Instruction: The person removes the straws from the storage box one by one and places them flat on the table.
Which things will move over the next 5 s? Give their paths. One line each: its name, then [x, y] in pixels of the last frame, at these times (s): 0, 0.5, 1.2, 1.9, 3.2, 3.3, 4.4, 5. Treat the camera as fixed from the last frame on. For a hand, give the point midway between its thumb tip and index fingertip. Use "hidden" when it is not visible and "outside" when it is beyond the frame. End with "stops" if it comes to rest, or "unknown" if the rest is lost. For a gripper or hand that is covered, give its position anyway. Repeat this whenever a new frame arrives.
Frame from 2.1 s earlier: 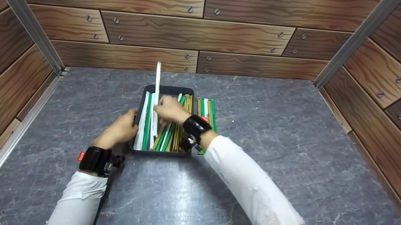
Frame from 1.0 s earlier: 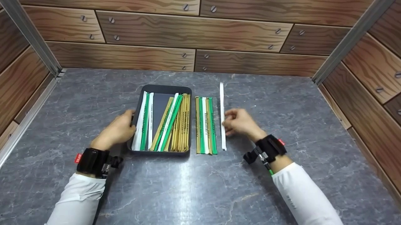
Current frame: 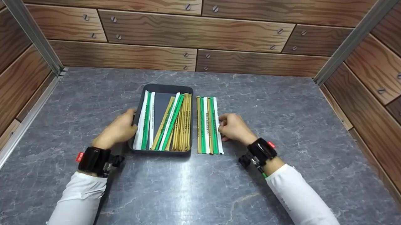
tan paper-wrapped straw: [162, 124] [162, 124] [162, 124] [162, 124] [156, 122] [157, 122] [224, 100] [227, 129]
right hand: [226, 126] [225, 126] [224, 111] [170, 120] [163, 126] [164, 126] [226, 102] [230, 128]

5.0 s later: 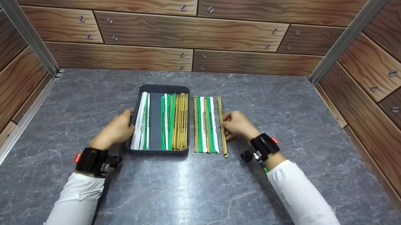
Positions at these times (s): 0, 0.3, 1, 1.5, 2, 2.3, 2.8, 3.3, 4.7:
tan paper-wrapped straw: [222, 127] [221, 125] [218, 124] [218, 124] [212, 123] stops
green paper-wrapped straw: [172, 122] [172, 122] [172, 122] [172, 122] [172, 122] [172, 122] [172, 122] [168, 126] [218, 106]
right hand: [227, 127] [226, 123] [226, 122] [225, 122] [214, 99] [190, 96] [177, 116] [177, 119] [226, 100]

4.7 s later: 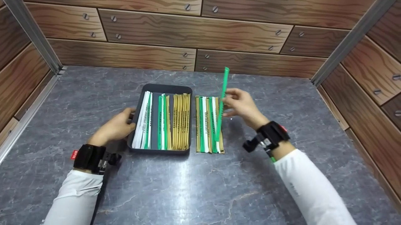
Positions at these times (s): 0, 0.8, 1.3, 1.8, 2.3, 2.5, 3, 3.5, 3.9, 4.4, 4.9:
green paper-wrapped straw: [222, 106] [227, 126] [226, 126] stops
white paper-wrapped straw: hidden [149, 121] [149, 121] [149, 121] [149, 121] [149, 121] [149, 121] [149, 121] [149, 121] [150, 122] [156, 107]
right hand: [229, 100] [232, 120] [232, 122] [230, 122] [229, 122] [230, 119] [204, 100] [162, 112] [160, 122] [160, 122] [166, 111]

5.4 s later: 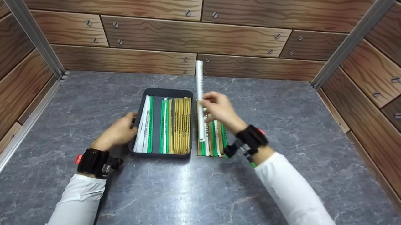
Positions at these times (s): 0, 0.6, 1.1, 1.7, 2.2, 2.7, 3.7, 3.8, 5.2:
white paper-wrapped straw: [200, 101] [234, 124] [229, 128] stops
tan paper-wrapped straw: [170, 126] [170, 126] [170, 126] [170, 126] [170, 126] [170, 126] [170, 126] [169, 129] [207, 99]
right hand: [206, 104] [238, 123] [234, 127] [234, 127] [234, 127] [228, 113] [177, 120] [177, 121] [211, 97]

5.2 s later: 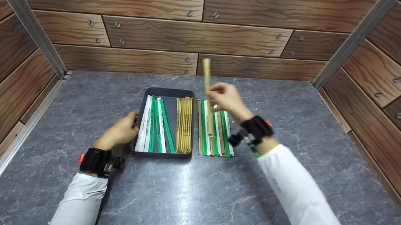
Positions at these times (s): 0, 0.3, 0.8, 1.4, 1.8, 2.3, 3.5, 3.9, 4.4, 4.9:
tan paper-wrapped straw: [209, 98] [234, 111] [236, 127] [233, 128] stops
green paper-wrapped straw: [167, 126] [167, 126] [167, 126] [167, 126] [167, 126] [167, 126] [169, 126] [167, 124] [177, 100] [231, 98]
right hand: [212, 97] [237, 108] [240, 125] [237, 126] [237, 126] [233, 107] [174, 123] [175, 123] [184, 97] [236, 96]

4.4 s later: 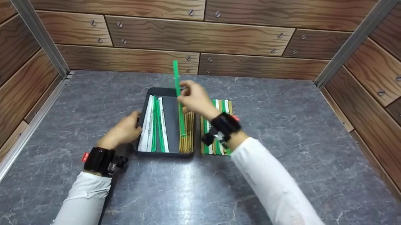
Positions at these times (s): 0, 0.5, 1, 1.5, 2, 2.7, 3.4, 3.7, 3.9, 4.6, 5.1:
green paper-wrapped straw: [179, 99] [232, 97] [245, 126] [240, 127] [238, 128] [238, 128] [234, 116] stops
right hand: [186, 96] [238, 95] [249, 121] [243, 124] [244, 124] [243, 124] [199, 99] [177, 112] [174, 124] [171, 128] [173, 124]

